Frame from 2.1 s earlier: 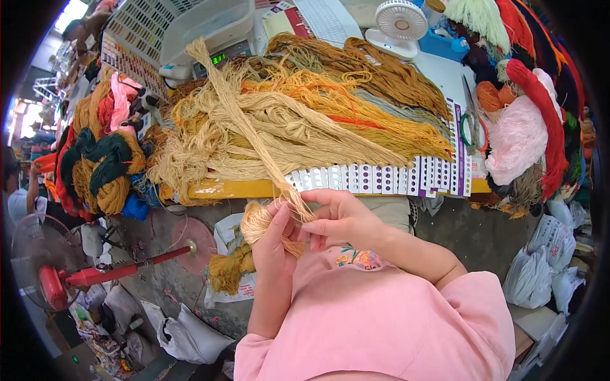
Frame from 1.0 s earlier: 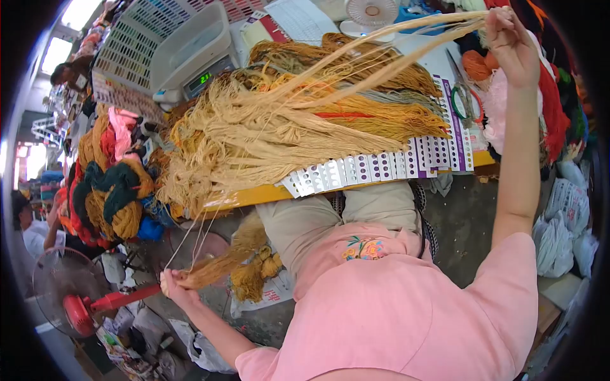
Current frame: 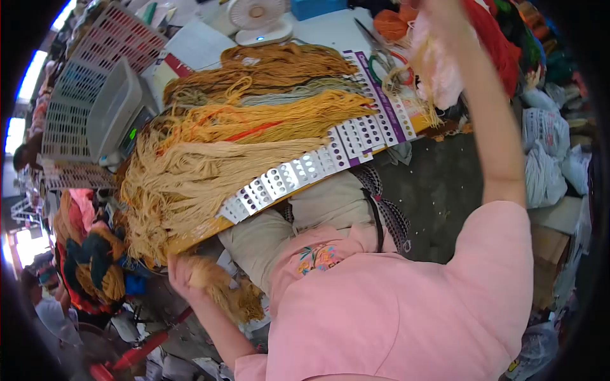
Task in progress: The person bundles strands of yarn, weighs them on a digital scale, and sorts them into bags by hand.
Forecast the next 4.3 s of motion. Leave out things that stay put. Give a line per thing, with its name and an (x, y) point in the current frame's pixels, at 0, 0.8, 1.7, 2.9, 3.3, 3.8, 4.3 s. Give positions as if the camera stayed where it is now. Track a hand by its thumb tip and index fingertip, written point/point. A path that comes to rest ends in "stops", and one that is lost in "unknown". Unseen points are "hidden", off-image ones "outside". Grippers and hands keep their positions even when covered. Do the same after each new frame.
thick beige yarn bundle: (210, 276) (307, 149) (299, 139) (246, 187) (261, 159) (253, 183) (232, 222)
thin beige yarn skein: (426, 71) (391, 75) (389, 82) (266, 150) (276, 146) (273, 155) (234, 136)
white and purple perforated card: (360, 135) (356, 141) (350, 142) (357, 142) (354, 140) (352, 141) (330, 150)
left hand: (166, 263)/(169, 266) (344, 145)/(343, 152) (322, 132)/(321, 136) (201, 136)/(207, 150) (272, 129)/(266, 125) (229, 148)/(234, 154) (185, 195)/(196, 192)
right hand: outside (358, 136)/(357, 128) (353, 144)/(351, 132) (349, 139)/(343, 133) (343, 134)/(338, 130) (340, 144)/(336, 124) (326, 145)/(324, 135)

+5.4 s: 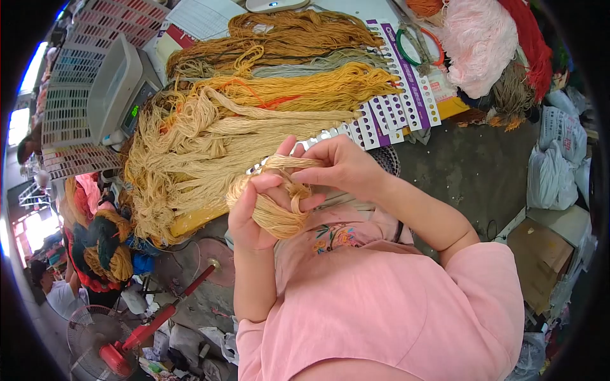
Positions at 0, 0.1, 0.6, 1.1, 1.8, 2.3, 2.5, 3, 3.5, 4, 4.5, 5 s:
thick beige yarn bundle: (274, 211) (278, 212) (267, 222) (207, 264) (313, 127) (326, 122) (330, 122) (317, 113) (335, 127) (341, 136) (252, 180) (322, 129)
thin beige yarn skein: (291, 164) (293, 167) (294, 164) (391, 101) (444, 62) (443, 62) (442, 61) (440, 61) (435, 62) (417, 78) (283, 121) (297, 113)
white and purple perforated card: (383, 122) (383, 122) (383, 122) (383, 122) (383, 122) (381, 124) (380, 126) (371, 129) (375, 128) (384, 134) (373, 131) (383, 127)
left hand: (244, 182)/(274, 183) (251, 183)/(281, 180) (239, 194)/(270, 199) (172, 289)/(171, 286) (363, 110)/(366, 114) (367, 118)/(368, 121) (370, 115)/(371, 116) (349, 104)/(349, 110) (360, 107)/(366, 96) (371, 106)/(379, 113) (208, 130)/(214, 134) (358, 114)/(359, 116)
right hand: (299, 177)/(299, 178) (297, 185)/(294, 184) (321, 168)/(318, 170) unknown

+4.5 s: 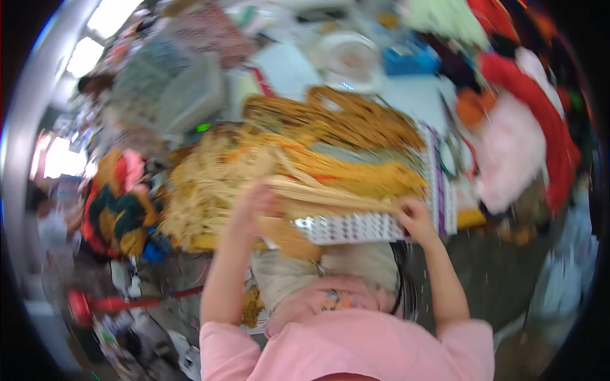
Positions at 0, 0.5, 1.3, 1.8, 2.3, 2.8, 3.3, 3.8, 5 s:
thick beige yarn bundle: (284, 235) (353, 213) (252, 239) (294, 273) (226, 271) (181, 257) (364, 200) (374, 203) (377, 201)
thin beige yarn skein: (324, 198) (338, 195) (330, 196) hidden hidden hidden hidden hidden hidden
thin beige yarn skein: hidden hidden hidden (317, 252) (400, 228) (508, 197) (489, 192) (483, 195) (450, 212)
left hand: (264, 183)/(267, 188) (385, 210)/(386, 211) (206, 193)/(225, 183) (283, 243)/(302, 251) (173, 256)/(175, 260) (107, 249)/(109, 242) (397, 204)/(399, 206) (401, 211)/(401, 214) (389, 204)/(400, 198)
right hand: (397, 215)/(396, 210) (403, 205)/(398, 203) (391, 214)/(396, 198) (323, 264)/(317, 267) (509, 187)/(505, 191) unknown

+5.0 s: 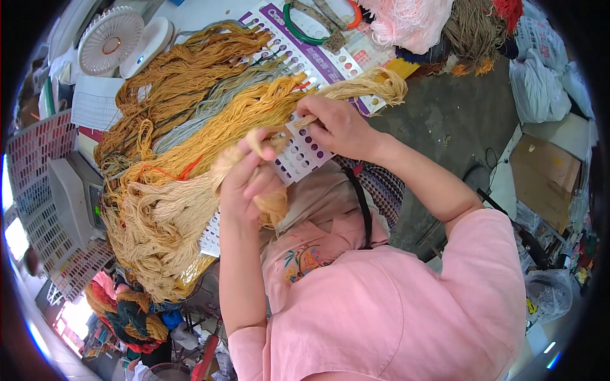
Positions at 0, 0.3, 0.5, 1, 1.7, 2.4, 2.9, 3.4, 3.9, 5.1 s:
thick beige yarn bundle: (234, 167) (250, 145) (249, 150) (250, 156) (239, 221) (202, 236) (248, 153) (197, 273) (216, 281) (170, 275)
thin beige yarn skein: (357, 88) (365, 93) (345, 96) (335, 96) (260, 144) (235, 164) (266, 132) (216, 190) (219, 177) hidden
white and purple perforated card: (305, 150) (313, 142) (310, 153) (310, 151) (310, 147) (314, 145) (312, 139) (308, 151) hidden hidden
left hand: (252, 155)/(264, 133) (277, 127)/(288, 127) (273, 138)/(285, 134) (274, 151)/(287, 138) (177, 183)/(185, 196) (189, 195)/(182, 176) (287, 128)/(293, 135) (134, 267)/(137, 263) (122, 283)/(122, 273) (160, 250)/(154, 250)
right hand: (313, 125)/(306, 113) (309, 111)/(300, 108) (295, 140)/(291, 135) (292, 137)/(288, 125) (296, 130)/(291, 121) (292, 121)/(290, 121) (301, 110)/(297, 103) (294, 130)/(286, 115) (288, 140)/(280, 116) (327, 150)/(282, 137)

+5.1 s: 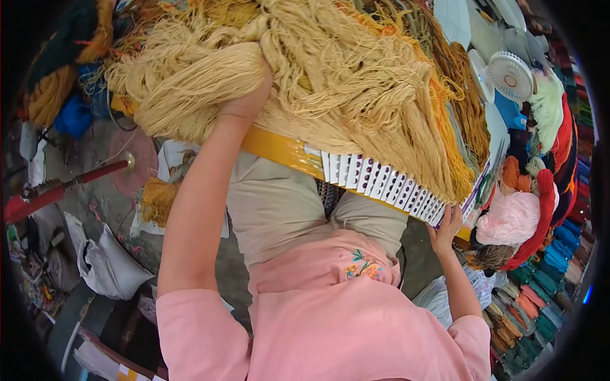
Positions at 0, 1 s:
left hand: (258, 64)/(248, 51) (245, 56)/(239, 45)

